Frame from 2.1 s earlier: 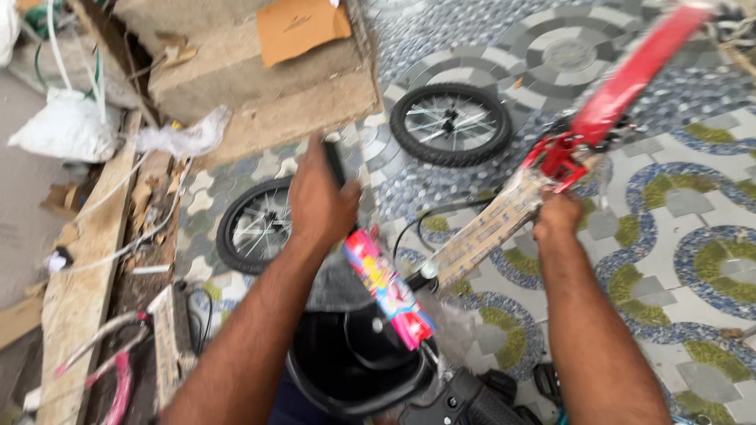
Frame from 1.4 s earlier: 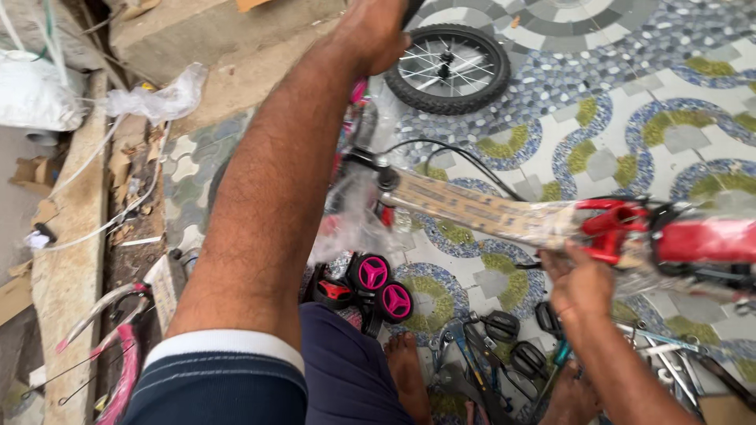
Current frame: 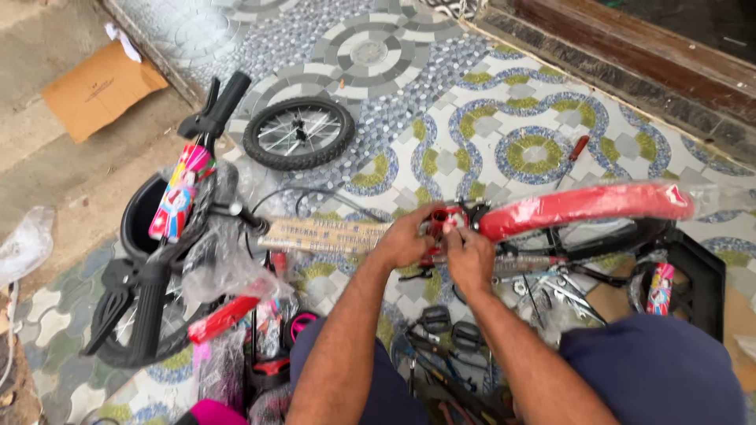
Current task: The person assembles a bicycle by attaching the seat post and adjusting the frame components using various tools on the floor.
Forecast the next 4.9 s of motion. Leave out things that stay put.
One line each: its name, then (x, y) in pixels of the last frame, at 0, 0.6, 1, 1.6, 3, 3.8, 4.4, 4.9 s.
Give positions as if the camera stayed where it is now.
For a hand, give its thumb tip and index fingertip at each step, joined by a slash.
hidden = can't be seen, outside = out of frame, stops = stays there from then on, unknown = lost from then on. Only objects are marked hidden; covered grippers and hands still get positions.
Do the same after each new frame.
silver combination wrench: hidden hidden hidden hidden (401, 383) (463, 263) (462, 262) (459, 344)
left hand: (431, 236)/(439, 199) (435, 247)/(438, 227) (424, 226)/(427, 226) (438, 236)/(436, 229) (455, 251)/(447, 210) (449, 241)/(454, 211) (447, 238)/(451, 210) (443, 240)/(453, 207)
right hand: (448, 225)/(447, 240) (454, 234)/(444, 240) (449, 227)/(440, 236) (456, 234)/(445, 243) (399, 380)/(405, 380) (465, 249)/(468, 246) (472, 273)/(473, 270) (470, 256)/(456, 261)

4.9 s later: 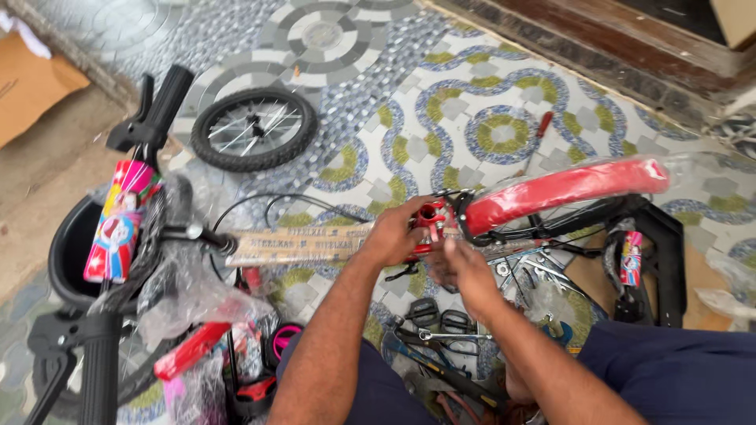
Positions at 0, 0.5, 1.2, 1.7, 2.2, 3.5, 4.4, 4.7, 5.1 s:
right hand: (453, 247)/(438, 253) (436, 229)/(444, 241) (446, 224)/(436, 231) (432, 231)/(439, 236) (446, 226)/(441, 232) (449, 222)/(433, 231) (445, 222)/(438, 232) (440, 225)/(436, 233) (435, 227)/(444, 231)

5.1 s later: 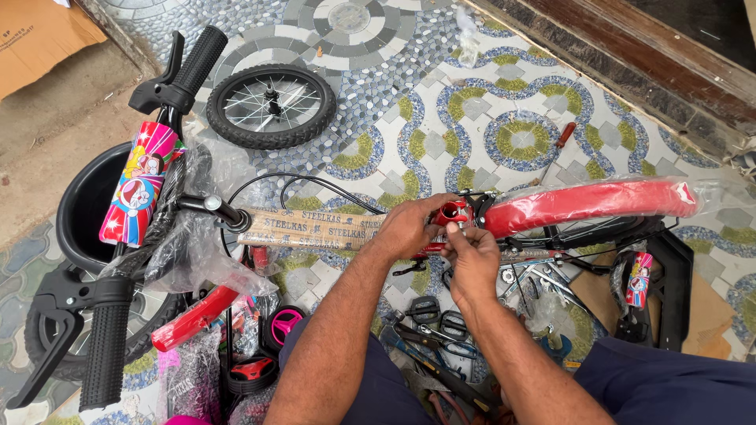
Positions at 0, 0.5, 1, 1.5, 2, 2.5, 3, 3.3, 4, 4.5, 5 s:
red children's bicycle frame: (354, 231) (354, 231) (356, 232) (361, 231) (359, 230) (359, 232) (361, 230) (358, 234) (373, 227) stops
silver seat clamp bolt: (462, 216) (461, 216) (461, 217) (462, 211) (462, 211) (460, 205) (488, 173) (480, 264) (507, 295) (522, 312) (510, 316)
left hand: (440, 233)/(456, 197) (436, 231)/(455, 197) (449, 235)/(458, 195) (465, 228)/(454, 186) (459, 227)/(440, 193) (460, 231)/(437, 206) (458, 230)/(446, 202) (447, 228)/(448, 211) (224, 358)/(197, 362) (213, 338)/(192, 337) (261, 365)/(232, 362)
right hand: (453, 224)/(462, 229) (463, 224)/(460, 226) (462, 239)/(458, 239) (468, 247)/(466, 248) (496, 195)/(486, 191) (449, 198)/(462, 207) (495, 152)/(483, 169) (487, 249)/(486, 266) (477, 295)/(484, 316) (506, 309)/(510, 322) (495, 316)/(498, 327)

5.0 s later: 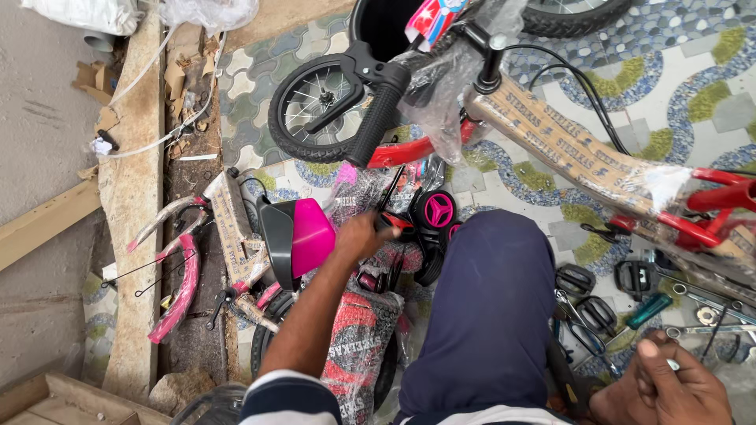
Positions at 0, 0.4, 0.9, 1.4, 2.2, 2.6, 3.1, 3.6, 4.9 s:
black rear carrier rack with bubble wrap: (358, 348) (365, 371) outside hidden outside (733, 301) outside outside outside
silver seat clamp bolt: (672, 365) (676, 381) (663, 385) (646, 391) hidden hidden hidden hidden hidden
left hand: (395, 230)/(375, 213) (375, 289)/(359, 277) (370, 302)/(352, 271) (580, 368)/(567, 319) (483, 340)/(442, 235) (482, 293)/(442, 204) (510, 367)/(537, 263) (504, 369)/(541, 303) (514, 343)/(508, 335)
right hand: (648, 351)/(640, 362) (646, 362)/(636, 381) (636, 337)/(617, 333) (612, 363)/(601, 344) (559, 311)/(559, 305) (576, 306)/(582, 297) (684, 300)/(676, 284) (538, 403)/(565, 326) (526, 384)/(548, 369)

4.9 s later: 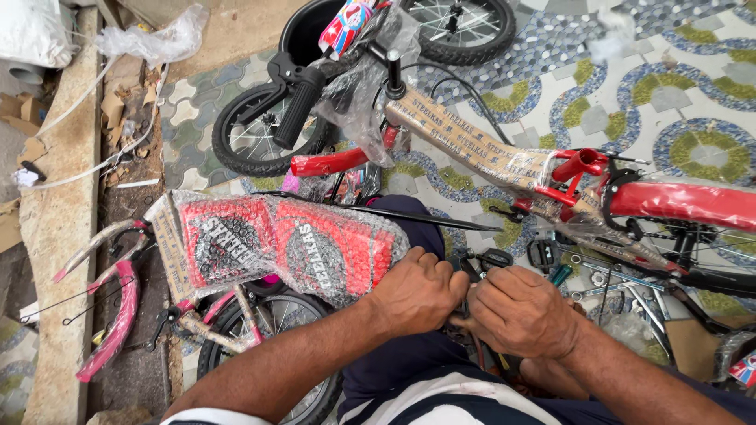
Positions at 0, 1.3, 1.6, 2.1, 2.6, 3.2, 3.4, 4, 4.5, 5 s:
red children's bicycle frame: (502, 163) (502, 163) (502, 163) (502, 163) (502, 163) (502, 163) (502, 163) (572, 192) (594, 193) (603, 188)
black rear carrier rack with bubble wrap: (307, 248) (463, 249) (459, 225) (506, 207) (466, 136) (458, 118) (456, 109) (455, 113) (432, 87) (436, 86)
left hand: (450, 297)/(444, 289) (700, 165)/(696, 132) (453, 209)/(444, 114) (410, 196)/(352, 156) (387, 77)/(349, 67) (382, 52)/(348, 42) (379, 133)/(357, 128) (559, 206)/(558, 186) (585, 181)/(581, 140) (588, 180)/(584, 142)
right hand: (459, 321)/(473, 301) (605, 263)/(556, 189) (631, 240)/(567, 205) (680, 271)/(611, 240) (582, 220)/(561, 214) (534, 193)/(521, 196) (534, 196)/(520, 197) (564, 192)/(530, 185) (507, 232)/(494, 228) (527, 313)/(526, 315)

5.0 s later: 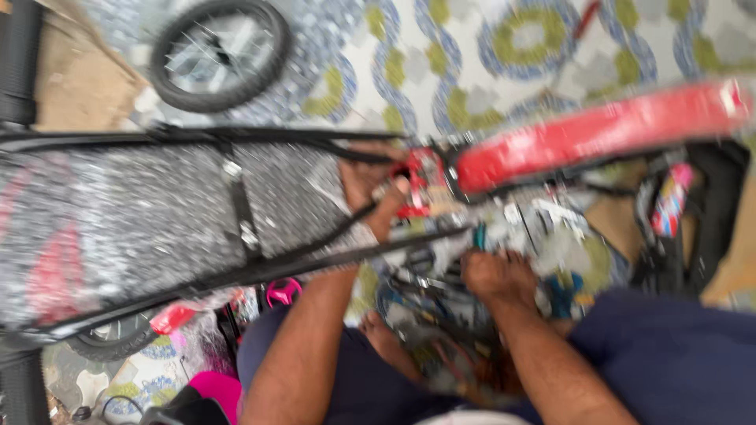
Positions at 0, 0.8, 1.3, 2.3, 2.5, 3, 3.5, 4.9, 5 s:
red children's bicycle frame: (419, 189) (409, 182) (429, 176) (431, 160) stops
black rear carrier rack with bubble wrap: (165, 230) (187, 227) (186, 219) (190, 227) (186, 228) (189, 229) (186, 224) (182, 237) (182, 236)
silver seat clamp bolt: hidden hidden (432, 204) (418, 193) (420, 188) (419, 185) stops
left hand: (404, 185)/(374, 149) (404, 179)/(382, 151) (408, 172)/(388, 147) (412, 171)/(391, 146) (424, 186)/(391, 147) (427, 188)/(386, 146) (408, 188)/(380, 150) stops
right hand: (475, 274)/(477, 274) (448, 278)/(447, 266) (436, 223)/(442, 207) (415, 206)/(420, 201) (420, 200)/(422, 200) (419, 195)/(424, 191) (412, 201)/(421, 178) (413, 199)/(427, 190) (415, 201)/(437, 162)

